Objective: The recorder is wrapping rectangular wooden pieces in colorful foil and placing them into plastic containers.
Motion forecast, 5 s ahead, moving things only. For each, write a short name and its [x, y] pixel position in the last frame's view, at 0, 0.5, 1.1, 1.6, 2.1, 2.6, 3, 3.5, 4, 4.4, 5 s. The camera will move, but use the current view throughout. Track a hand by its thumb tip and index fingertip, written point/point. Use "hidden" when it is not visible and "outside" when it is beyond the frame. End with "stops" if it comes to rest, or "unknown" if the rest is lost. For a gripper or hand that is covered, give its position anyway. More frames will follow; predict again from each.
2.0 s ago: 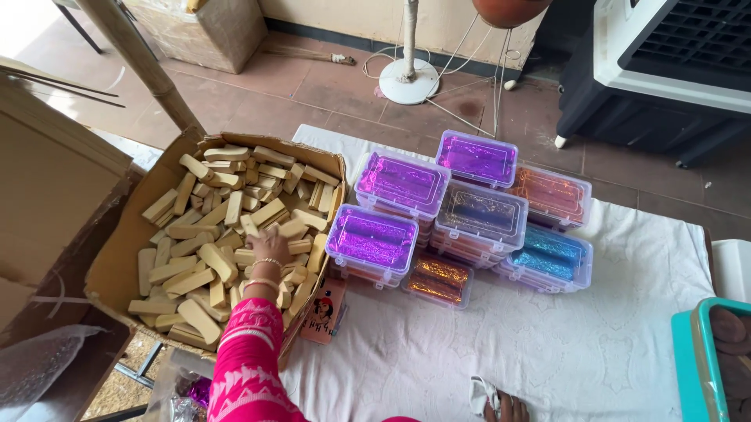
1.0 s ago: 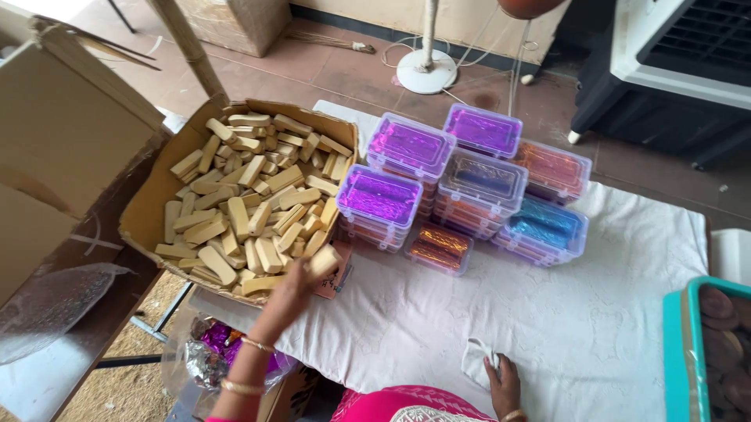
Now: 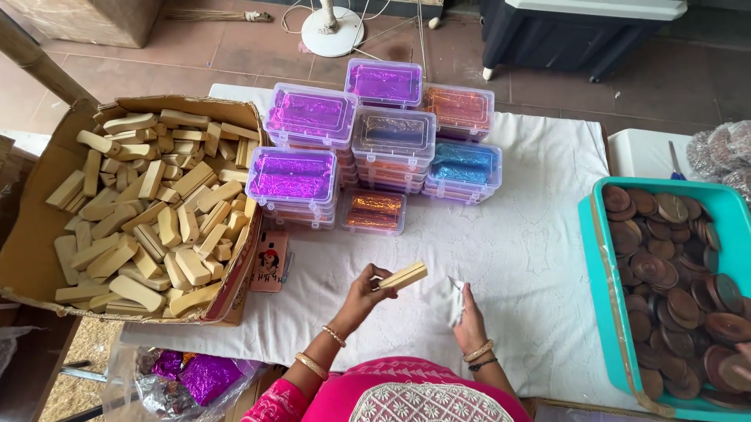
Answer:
white wiping cloth: [446, 300] [422, 315] [446, 327] [443, 331] [438, 314] [416, 304] [445, 292] [444, 313] [447, 299] [456, 264] [444, 292]
rectangular wooden piece: [402, 278] [391, 285] [373, 272] [373, 272] [373, 272] [373, 272] [373, 272] [373, 272] [373, 272] [376, 274] [384, 287]
rectangular wooden piece: [188, 223] [188, 223] [188, 223] [188, 225] [315, 287] [409, 320] [409, 293] [411, 305] [424, 288] [429, 261] [431, 265]
left hand: [393, 288]/[388, 279] [387, 294]/[378, 286] [325, 268]/[331, 262] [220, 251]/[206, 246] [304, 298]/[303, 284] [403, 321]/[405, 301] [390, 288]/[396, 288] [396, 295]/[400, 301] [397, 289]/[392, 279] [368, 288]/[364, 270] [366, 295]/[371, 284]
right hand: [470, 287]/[449, 282] [430, 306]/[422, 303] [449, 318]/[451, 313] [446, 323]/[454, 314] [443, 308]/[442, 298] [404, 308]/[405, 300] [438, 291]/[440, 273] [440, 309]/[443, 301] [443, 288]/[440, 285] [446, 261]/[457, 262] [455, 278]/[446, 281]

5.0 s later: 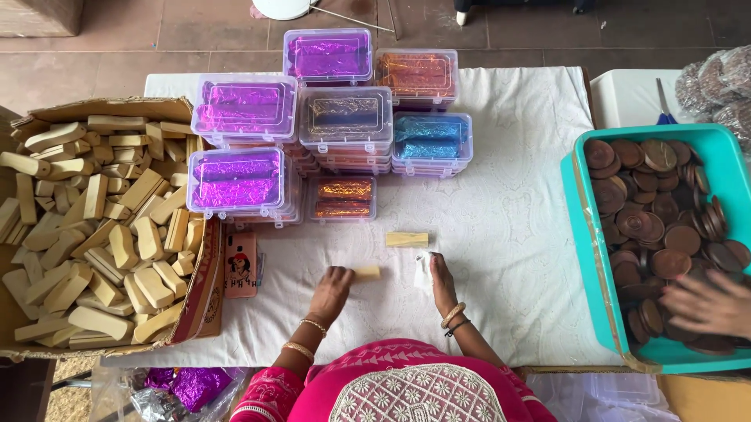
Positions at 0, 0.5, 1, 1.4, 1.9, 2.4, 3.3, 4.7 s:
white wiping cloth: [424, 272] [404, 299] [457, 290] [457, 291] [457, 290] [455, 287] [410, 256] [430, 279]
rectangular wooden piece: [363, 273] [389, 295] [410, 240] [416, 239] [417, 252] [414, 255] [392, 265] [410, 269]
rectangular wooden piece: [407, 239] [407, 239] [407, 239] [407, 239] [415, 258] [413, 261] [391, 270] [408, 275]
left hand: [345, 284]/[349, 273] [378, 298]/[376, 290] [399, 248]/[393, 238] [405, 247]/[402, 235] [401, 263]/[407, 249] [404, 274]/[411, 244] [395, 278]/[395, 253] [393, 274]/[395, 263]
right hand: [432, 257]/[425, 260] [397, 294]/[404, 295] [453, 287]/[460, 290] [453, 288]/[460, 290] [453, 288]/[459, 290] [451, 287]/[458, 290] [411, 273]/[406, 258] [420, 277]/[423, 263]

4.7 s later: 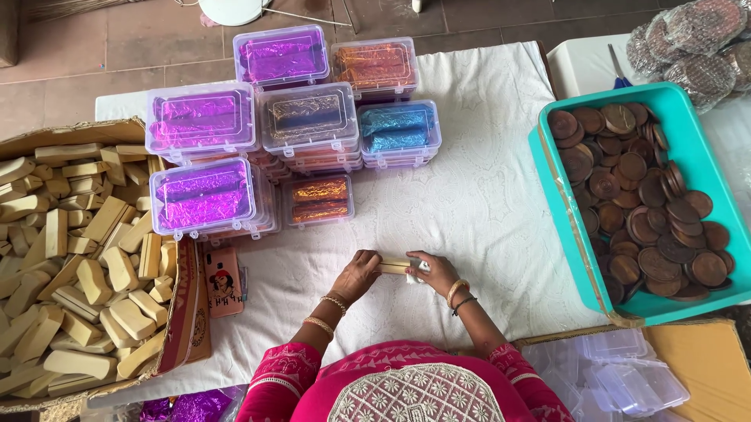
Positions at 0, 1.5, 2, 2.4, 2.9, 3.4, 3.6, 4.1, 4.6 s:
white wiping cloth: [415, 271] [431, 283] [428, 280] [402, 287] [285, 284] stops
rectangular wooden piece: [394, 264] [360, 227] [360, 227] [360, 227] [360, 227] [360, 227] [360, 227] [360, 227] [375, 227]
rectangular wooden piece: [393, 270] [362, 233] [362, 233] [362, 233] [362, 233] [362, 233] [362, 233] [362, 233] [376, 232]
purple and silver foil sheet: [192, 405] [192, 405] [192, 405] [192, 405] [157, 407] [214, 349] [293, 315] [377, 297] [375, 272]
left hand: [378, 271]/[379, 260] [296, 371]/[286, 347] [279, 381]/[268, 358] [187, 404]/[165, 415] outside [242, 353]/[238, 345] [321, 329]/[327, 313] [359, 323]/[371, 317] [378, 316]/[391, 294]
right hand: [405, 270]/[407, 256] [428, 279]/[427, 273] [425, 274]/[426, 268] [399, 275]/[397, 271] [317, 285]/[313, 269] [314, 316]/[303, 315] [325, 304]/[318, 289] [403, 265]/[402, 258] [399, 239]/[393, 219]

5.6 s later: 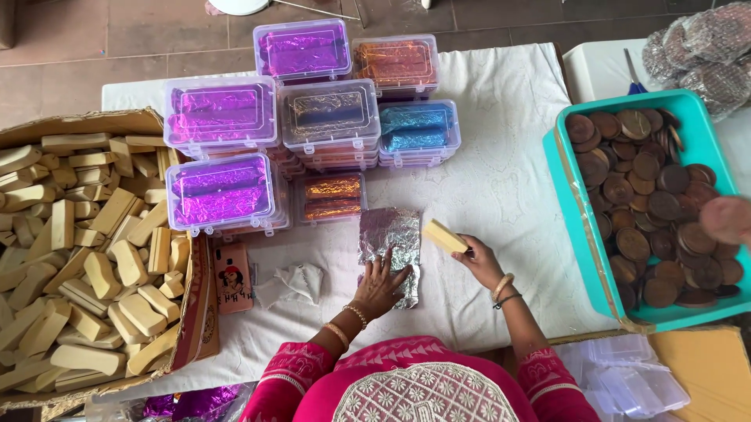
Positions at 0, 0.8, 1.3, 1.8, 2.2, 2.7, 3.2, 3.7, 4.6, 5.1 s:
rectangular wooden piece: [447, 234] [390, 242] [389, 241] [391, 244] [391, 241] [394, 249] [393, 252] [394, 253] hidden hidden
rectangular wooden piece: [444, 240] [389, 248] [387, 256] [391, 255] [391, 256] [394, 255] [393, 258] [392, 259] hidden hidden
purple and silver foil sheet: [390, 256] [391, 254] [392, 256] [392, 259] [392, 259] [392, 259] [392, 259] [391, 251] [391, 236] [392, 236]
left hand: [404, 296]/[411, 265] [395, 312]/[399, 290] [388, 309]/[394, 290] [364, 267]/[380, 249] [370, 252]/[376, 245] [381, 260]/[380, 241] [381, 263]/[379, 248] [379, 264]/[381, 248] [376, 251]/[369, 250] [385, 260]/[388, 249]
right hand: [452, 254]/[454, 236] [403, 251]/[404, 237] [398, 268]/[395, 233] [398, 254]/[400, 237] [402, 260]/[405, 252] [405, 255]/[402, 243] [400, 270]/[404, 252] [398, 295]/[401, 287] [402, 235]/[406, 229] [401, 239]/[405, 227]

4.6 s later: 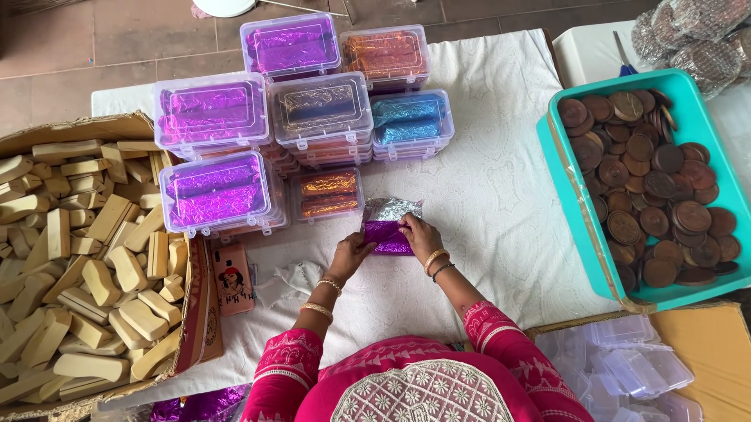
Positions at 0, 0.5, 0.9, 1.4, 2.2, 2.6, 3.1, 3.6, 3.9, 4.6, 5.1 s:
purple and silver foil sheet: [390, 229] [391, 229] [393, 229] [395, 227] [395, 224] [394, 221] [392, 223] [396, 228] [402, 225] [403, 218] [391, 222]
left hand: [375, 245]/[369, 244] [385, 253]/[388, 242] [387, 254]/[393, 239] [389, 251]/[387, 233] [386, 231]/[377, 227] [386, 227]/[376, 224] [391, 247]/[390, 229] [386, 237]/[391, 229] [386, 228]/[393, 222] [373, 217]/[387, 205] [369, 240]/[353, 225]
right hand: [400, 227]/[404, 221] [399, 231]/[403, 219] [409, 231]/[415, 221] [402, 254]/[405, 236] [403, 230]/[407, 223] [400, 226]/[406, 220] [401, 226]/[407, 221] [405, 225]/[411, 213] [400, 242]/[404, 212] [400, 219]/[401, 212] [400, 222]/[403, 217]

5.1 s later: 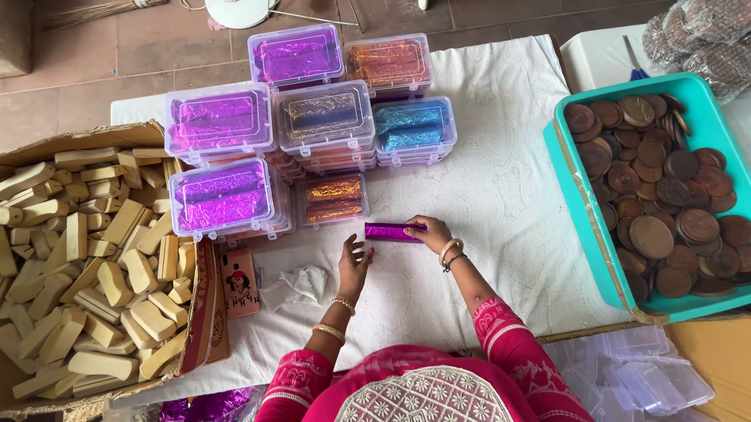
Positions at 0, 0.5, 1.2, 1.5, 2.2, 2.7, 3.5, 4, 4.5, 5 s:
white wiping cloth: [300, 286] [300, 286] [300, 286] [300, 286] [300, 286] [300, 286] [343, 289] [375, 280] [391, 305] [408, 289]
purple and silver foil sheet: [393, 232] [413, 222] [412, 207] stops
rectangular wooden piece: hidden hidden hidden hidden hidden hidden [122, 312] [246, 305] [378, 302] [396, 303]
left hand: [372, 250]/[356, 234] [384, 271]/[374, 247] [383, 305]/[378, 278] [382, 306]/[376, 279] [346, 347]/[347, 320] [243, 369]/[241, 361] [162, 323]/[137, 311] [228, 316]/[220, 301] [374, 307]/[372, 301] [385, 306]/[384, 293]
right hand: [403, 231]/[406, 226] [422, 221]/[425, 215] [422, 203]/[423, 197] [445, 205]/[450, 195] [452, 300]/[455, 281] [396, 290]/[396, 274] [358, 297]/[348, 292] [386, 286]/[379, 277] [386, 311]/[392, 293] [411, 291]/[406, 293]

